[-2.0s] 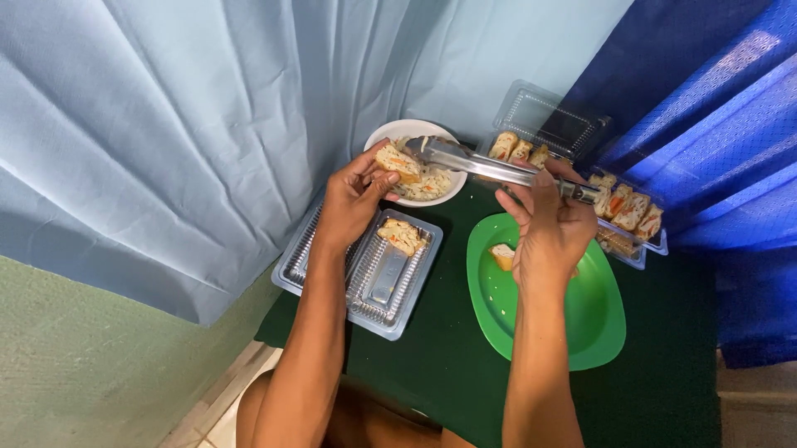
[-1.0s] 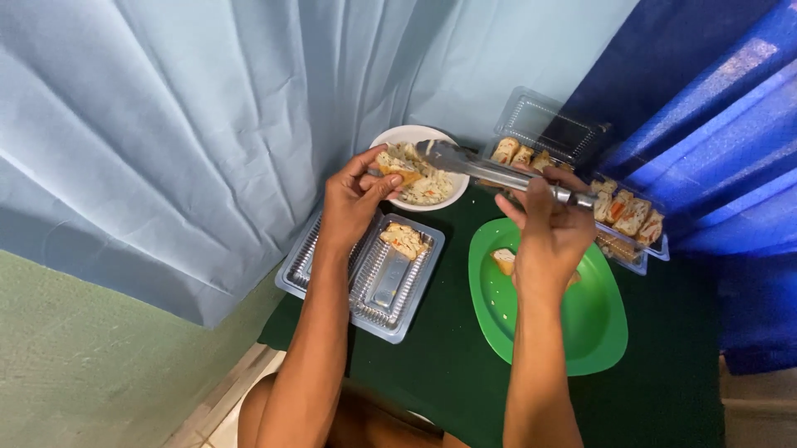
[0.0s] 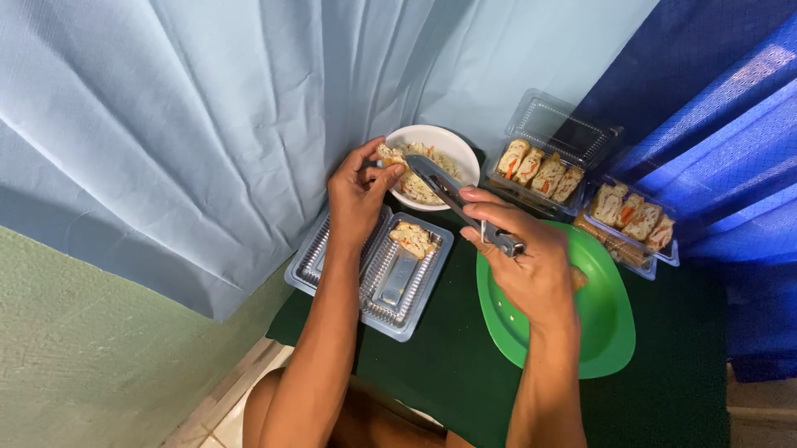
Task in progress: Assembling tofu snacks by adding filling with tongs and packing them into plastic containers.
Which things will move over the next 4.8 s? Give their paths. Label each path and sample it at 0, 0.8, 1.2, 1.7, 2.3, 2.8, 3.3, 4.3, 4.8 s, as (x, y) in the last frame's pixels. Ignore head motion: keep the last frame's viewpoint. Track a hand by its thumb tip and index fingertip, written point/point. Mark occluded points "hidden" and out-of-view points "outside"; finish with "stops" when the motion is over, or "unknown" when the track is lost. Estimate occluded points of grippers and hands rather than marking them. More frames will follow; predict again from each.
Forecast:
metal tongs: (458, 203) (506, 181) (511, 159) (486, 149) (513, 158) (481, 175) (489, 176) (501, 181) (502, 179)
stuffed fried tofu piece: (394, 158) (407, 165) (394, 154) (393, 153) (397, 152) (390, 156) (398, 161) (410, 170) (413, 171)
left hand: (401, 169)/(381, 140) (408, 176)/(394, 136) (393, 164)/(371, 131) (392, 163)/(372, 129) (399, 167)/(374, 131) (401, 169)/(380, 135) (406, 175)/(389, 135) (416, 187)/(409, 147) (413, 185)/(401, 147)
right hand: (460, 227)/(465, 212) (545, 185)/(551, 181) (526, 155)/(548, 157) (500, 144)/(511, 146) (559, 164)/(562, 174) (523, 182)/(527, 187) (537, 177)/(539, 182) (538, 180)/(540, 182) (547, 182)/(543, 190)

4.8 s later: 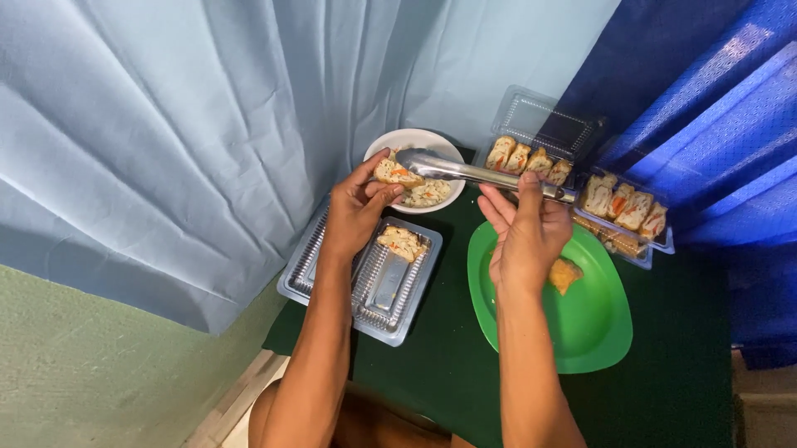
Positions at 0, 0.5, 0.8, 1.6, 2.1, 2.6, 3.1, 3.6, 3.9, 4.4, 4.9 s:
metal tongs: (486, 175) (486, 179) (489, 177) (499, 168) (448, 152) (464, 155) (461, 135) (476, 139) (458, 159) (472, 126) (462, 132)
stuffed fried tofu piece: (398, 173) (395, 173) (397, 173) (373, 155) stops
left hand: (399, 188)/(386, 150) (397, 187)/(383, 150) (396, 188)/(383, 151) (375, 167)/(351, 134) (375, 164)/(349, 135) (379, 165)/(353, 135) stops
right hand: (530, 176)/(528, 184) (527, 179)/(529, 186) (536, 179)/(534, 186) (537, 164)/(548, 165) (445, 153)/(456, 138) (476, 135)/(488, 137) (463, 116)/(482, 108) (479, 123)/(492, 132) (477, 135)/(487, 143) (483, 114)/(498, 103) (472, 125)/(476, 118)

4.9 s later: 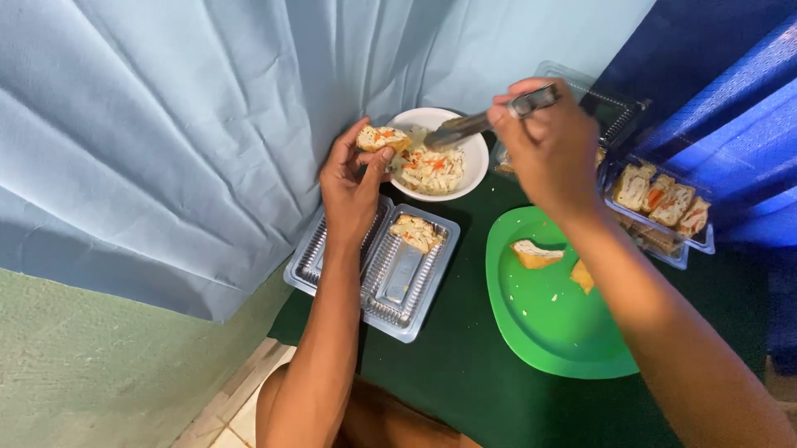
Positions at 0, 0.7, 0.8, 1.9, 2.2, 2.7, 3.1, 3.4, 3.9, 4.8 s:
metal tongs: (488, 119) (521, 130) (524, 129) (538, 125) (536, 130) (550, 126) (524, 99) (511, 99) (512, 118) (520, 105)
stuffed fried tofu piece: (384, 139) (385, 142) (385, 141) (388, 143) (388, 143) (390, 144) (403, 149) (406, 154) stops
left hand: (389, 154)/(369, 121) (390, 153)/(365, 120) (392, 155)/(367, 122) (393, 156)/(365, 119) (394, 156)/(367, 120) (394, 160)/(369, 119) (404, 169)/(387, 122) (406, 171)/(393, 125) (409, 173)/(390, 128) (405, 172)/(401, 140)
right hand: (500, 112)/(505, 103) (538, 115)/(552, 110) (541, 112)/(555, 107) (561, 106)/(577, 102) (560, 113)/(572, 120) (579, 109)/(587, 102) (558, 80)/(569, 58) (538, 80)/(553, 49) (559, 96)/(558, 107) (562, 88)/(571, 65)

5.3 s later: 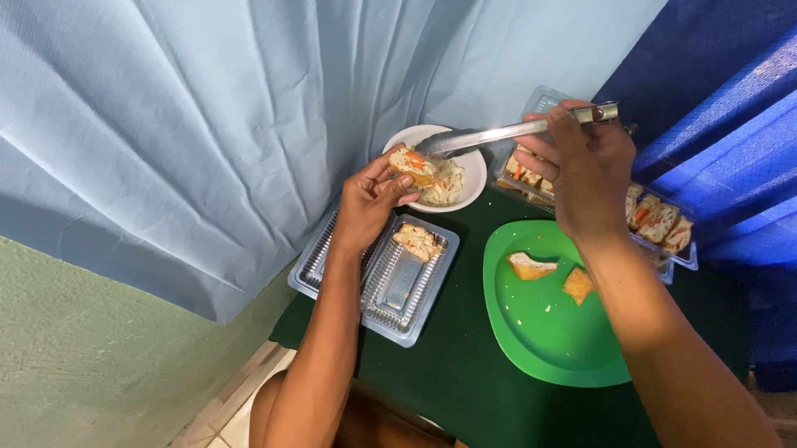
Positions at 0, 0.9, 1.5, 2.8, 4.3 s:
metal tongs: (514, 131) (517, 133) (520, 133) (517, 133) (494, 161)
right hand: (560, 115)/(559, 105) (556, 119)/(565, 104) (552, 122)/(565, 100) (557, 118)/(566, 105) (533, 139)/(536, 155)

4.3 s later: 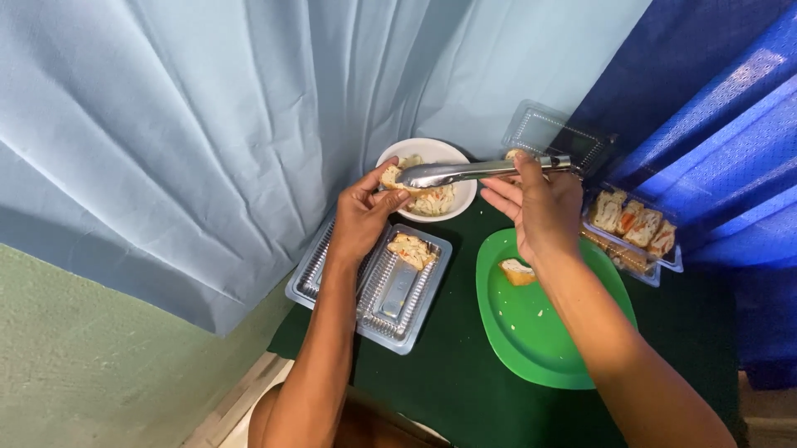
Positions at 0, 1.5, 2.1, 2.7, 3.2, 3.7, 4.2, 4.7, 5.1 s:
metal tongs: (483, 171) (487, 164) (484, 161) (516, 160) (446, 173) (483, 156) (471, 136) (459, 149) (481, 155)
stuffed fried tofu piece: (403, 180) (403, 181) (398, 178) (387, 170) (382, 164) stops
left hand: (403, 195)/(391, 160) (404, 196)/(393, 164) (404, 193)/(390, 159) (393, 183)/(374, 151) (387, 177)/(364, 148) (388, 179)/(370, 150) (387, 176)/(372, 149) (386, 177)/(371, 149) (386, 175)/(364, 147)
right hand: (519, 149)/(524, 165) (521, 146)/(524, 150) (532, 146)/(530, 156) (556, 144)/(566, 144) (451, 169)/(462, 159) (493, 143)/(511, 139) (475, 129)/(496, 112) (459, 142)/(466, 127) (495, 138)/(509, 143)

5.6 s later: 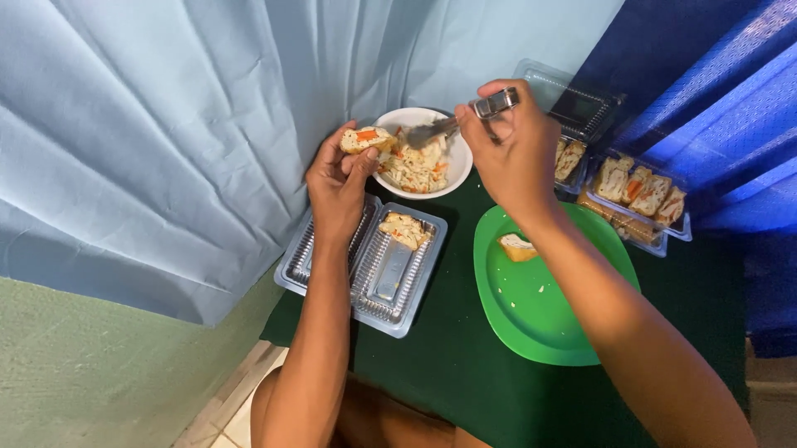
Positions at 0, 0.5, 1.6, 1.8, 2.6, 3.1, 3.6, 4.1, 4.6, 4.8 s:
metal tongs: (458, 121) (471, 110) (447, 144) (460, 129) (479, 124) (474, 128) (454, 137) (443, 136) (496, 152) (504, 158)
right hand: (459, 109)/(481, 96) (479, 99)/(498, 85) (445, 144)/(453, 132) (454, 128)/(470, 112) (477, 116)/(503, 101) (491, 110)/(507, 110) (462, 130)/(476, 118) (437, 133)/(459, 120) (496, 149)/(514, 146) (510, 154)/(523, 153)

